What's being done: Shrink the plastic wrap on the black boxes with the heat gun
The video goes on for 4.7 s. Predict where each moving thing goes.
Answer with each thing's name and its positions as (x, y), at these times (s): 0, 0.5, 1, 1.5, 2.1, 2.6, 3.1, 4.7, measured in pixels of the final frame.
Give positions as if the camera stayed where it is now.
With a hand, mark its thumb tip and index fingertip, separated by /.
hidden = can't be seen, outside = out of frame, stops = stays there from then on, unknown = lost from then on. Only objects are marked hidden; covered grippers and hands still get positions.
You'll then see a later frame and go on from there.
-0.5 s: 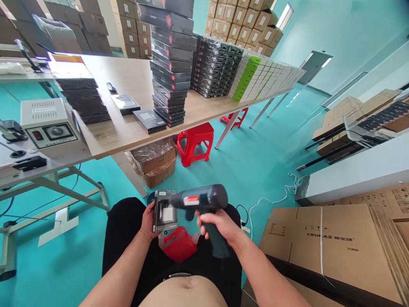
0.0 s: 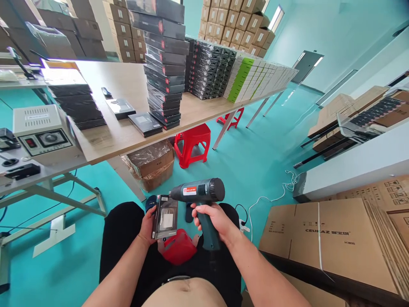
dark teal heat gun: (201, 195) (204, 215) (205, 219) (209, 209) (212, 213) (210, 206) (196, 213) (216, 208)
black box in plastic wrap: (166, 217) (165, 214) (164, 213) (167, 210) (166, 210) (166, 209) (159, 210) (169, 224)
left hand: (159, 207)/(169, 207) (157, 206)/(167, 204) (156, 205)/(166, 203) (154, 203)/(164, 204) (155, 203)/(163, 204) (154, 203)/(163, 205) (155, 204)/(161, 205) (165, 218)/(169, 215)
right hand: (196, 208)/(192, 207) (209, 231)/(204, 230) (211, 235)/(205, 233) (205, 227)/(200, 224) (211, 227)/(206, 226) (206, 224)/(202, 223) (197, 229)/(192, 227) (216, 223)/(208, 221)

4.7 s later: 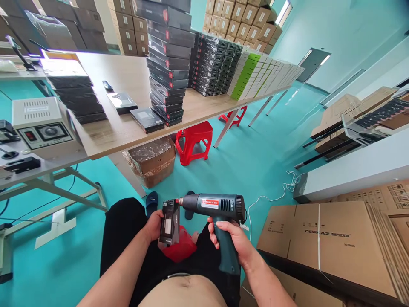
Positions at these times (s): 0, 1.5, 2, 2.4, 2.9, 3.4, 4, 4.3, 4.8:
dark teal heat gun: (219, 208) (214, 206) (217, 226) (220, 217) (209, 211) (218, 211) (215, 207) (227, 210) (223, 210)
black box in plastic wrap: (170, 222) (170, 216) (166, 209) (177, 209) stops
left hand: (166, 215)/(170, 212) (163, 214)/(164, 210) (159, 201)/(171, 203) (170, 216)/(176, 208) (166, 220)/(176, 209) (168, 217)/(173, 207) stops
right hand: (218, 223)/(209, 220) (213, 222)/(206, 219) (222, 245)/(214, 241) (222, 233)/(214, 230) (211, 230)/(205, 227) (221, 225)/(215, 223) (214, 223)/(209, 221) (229, 223)/(222, 222) (222, 224)/(216, 223)

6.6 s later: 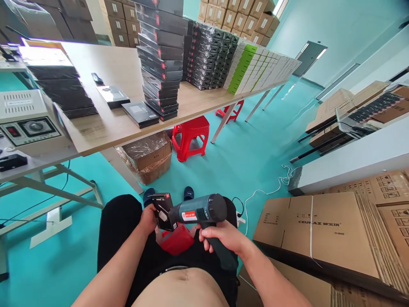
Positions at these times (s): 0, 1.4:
dark teal heat gun: (201, 212) (211, 206)
left hand: (158, 209)/(159, 206) (153, 196)/(170, 198)
right hand: (205, 233)/(199, 229) (213, 222)/(207, 220)

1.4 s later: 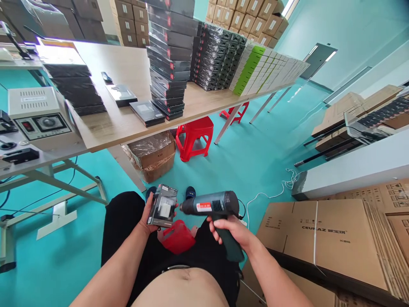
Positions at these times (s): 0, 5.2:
black box in plastic wrap: (164, 206) (145, 103)
black box in plastic wrap: (62, 57) (171, 195)
left hand: (156, 194)/(173, 197) (174, 198)/(175, 191)

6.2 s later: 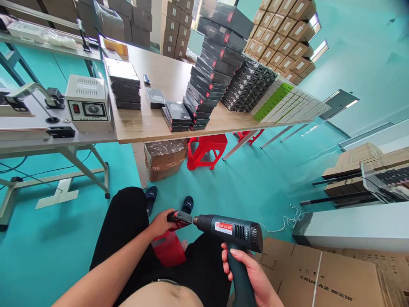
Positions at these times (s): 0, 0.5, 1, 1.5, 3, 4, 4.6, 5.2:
dark teal heat gun: (233, 233) (217, 231) (228, 233) (232, 243) (208, 212) (201, 221) (226, 223) (222, 216)
black box in plastic wrap: (177, 216) (176, 221) (179, 219) (165, 211) (168, 226) (166, 209) (168, 210) (170, 218)
right hand: (232, 249)/(223, 245) (217, 247)/(209, 244) (227, 247)/(219, 245) (239, 263)/(225, 260) (206, 225)/(201, 223) (202, 239)/(196, 234) (225, 237)/(217, 233) (222, 228)/(214, 224)

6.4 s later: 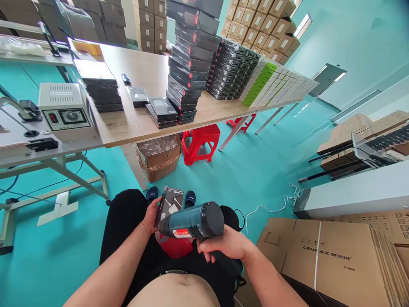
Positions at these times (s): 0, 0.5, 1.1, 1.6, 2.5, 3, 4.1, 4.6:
dark teal heat gun: (194, 224) (216, 192) (213, 209) (212, 218) (206, 212) (217, 211) (212, 212) (219, 212)
left hand: (164, 198)/(174, 200) (164, 198)/(174, 201) (163, 198)/(173, 200) (160, 194)/(166, 194) stops
right hand: (200, 241)/(197, 242) (212, 203)/(208, 201) (214, 229)/(208, 225) (215, 234)/(207, 231) (206, 232)/(199, 227) (214, 226)/(209, 223) (208, 227)/(203, 224) (217, 227)/(210, 224)

